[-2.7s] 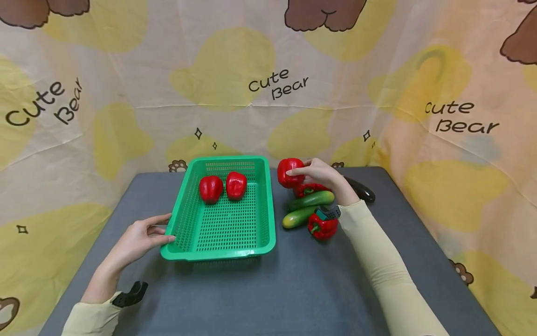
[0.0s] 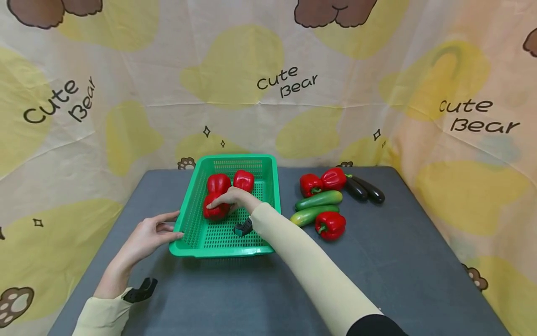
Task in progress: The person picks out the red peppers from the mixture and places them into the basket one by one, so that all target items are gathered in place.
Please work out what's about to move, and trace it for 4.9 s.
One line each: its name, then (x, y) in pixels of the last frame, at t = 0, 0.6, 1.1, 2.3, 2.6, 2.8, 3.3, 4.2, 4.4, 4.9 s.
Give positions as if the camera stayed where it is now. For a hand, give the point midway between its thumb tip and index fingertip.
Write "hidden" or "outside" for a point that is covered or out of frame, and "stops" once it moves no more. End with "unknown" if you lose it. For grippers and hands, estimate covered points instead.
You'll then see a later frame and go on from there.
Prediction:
right hand: (211, 202) (212, 201) (212, 201) (217, 197) (220, 195) (222, 191) (248, 177) (303, 189) (313, 193) (329, 204)

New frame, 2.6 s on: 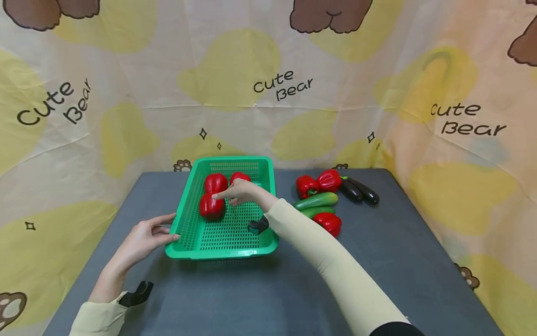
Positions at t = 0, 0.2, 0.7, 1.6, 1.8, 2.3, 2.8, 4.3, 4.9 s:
red bell pepper: (328, 224) (328, 224) (328, 224) (328, 224) (328, 224) (328, 224) (328, 224) (329, 233) (330, 237)
right hand: (217, 196) (219, 193) (245, 179) (299, 191) (309, 195) (325, 205) (329, 216) (326, 224) (323, 232)

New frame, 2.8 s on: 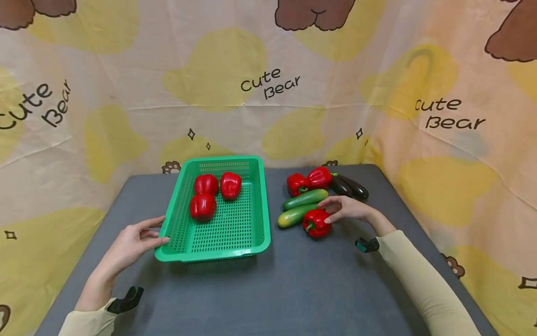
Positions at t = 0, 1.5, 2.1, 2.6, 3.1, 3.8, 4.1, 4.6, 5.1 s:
red bell pepper: (317, 223) (318, 229) (319, 233) (318, 232) (318, 221) (310, 197) (304, 191) (285, 183) (258, 184)
right hand: (319, 213) (317, 221) (315, 229) (316, 227) (318, 214) (313, 190) (306, 184) (286, 178) (260, 181)

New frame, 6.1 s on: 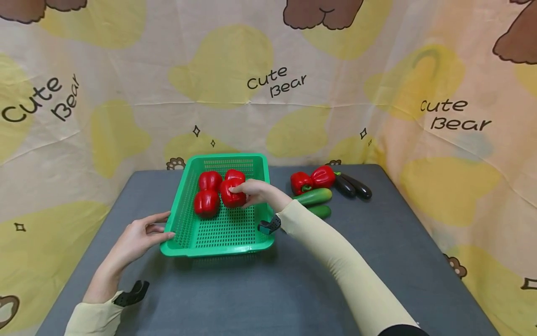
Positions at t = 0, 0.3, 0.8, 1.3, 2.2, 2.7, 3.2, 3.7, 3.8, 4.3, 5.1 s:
red bell pepper: (233, 193) (231, 197) (232, 199) (231, 203) stops
right hand: (228, 190) (227, 193) (227, 197) (228, 199) (228, 199) (231, 199) (234, 195) (239, 185) (243, 180) (282, 161) (326, 170)

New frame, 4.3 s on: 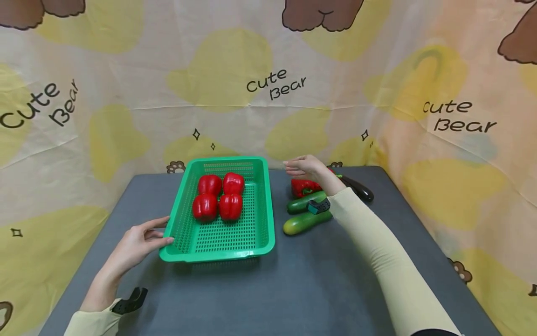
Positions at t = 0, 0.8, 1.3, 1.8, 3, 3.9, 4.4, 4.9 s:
red bell pepper: (324, 180) (324, 180) (324, 180) (324, 179) (320, 180) (323, 177) (329, 173) (332, 170)
right hand: (282, 164) (327, 173) (332, 179) (328, 181) (316, 182) (322, 178) (329, 172) (336, 168)

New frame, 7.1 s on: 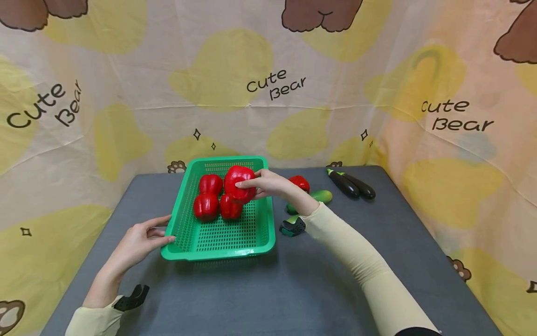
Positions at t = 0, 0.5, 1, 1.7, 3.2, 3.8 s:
red bell pepper: (240, 184) (217, 200) (208, 213) (199, 223) (200, 237) (209, 236)
right hand: (239, 184) (216, 199) (205, 212) (196, 219) (205, 230) (212, 221)

